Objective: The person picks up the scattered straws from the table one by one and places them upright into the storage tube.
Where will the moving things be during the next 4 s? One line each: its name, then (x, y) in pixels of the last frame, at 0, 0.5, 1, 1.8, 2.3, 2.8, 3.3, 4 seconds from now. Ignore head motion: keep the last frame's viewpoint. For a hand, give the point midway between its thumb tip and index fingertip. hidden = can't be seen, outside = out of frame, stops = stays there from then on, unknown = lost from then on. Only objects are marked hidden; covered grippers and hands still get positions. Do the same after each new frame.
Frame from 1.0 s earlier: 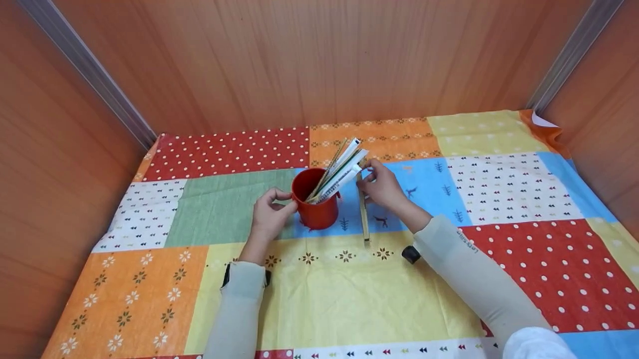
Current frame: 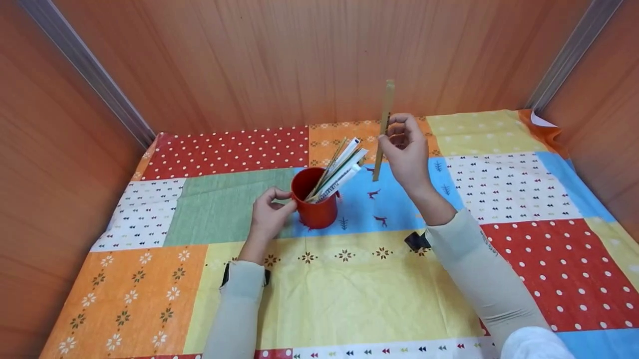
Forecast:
brown paper-wrapped straw: (383, 131) (395, 116) (393, 124) (338, 142) (324, 149) (337, 173) (343, 179) (343, 179)
left hand: (290, 199) (290, 200) (290, 199) (290, 199) (290, 199) (290, 199) (290, 199) (285, 181)
right hand: (378, 130) (391, 115) (381, 124) (331, 146) (320, 150) (333, 139) (347, 141) (406, 142)

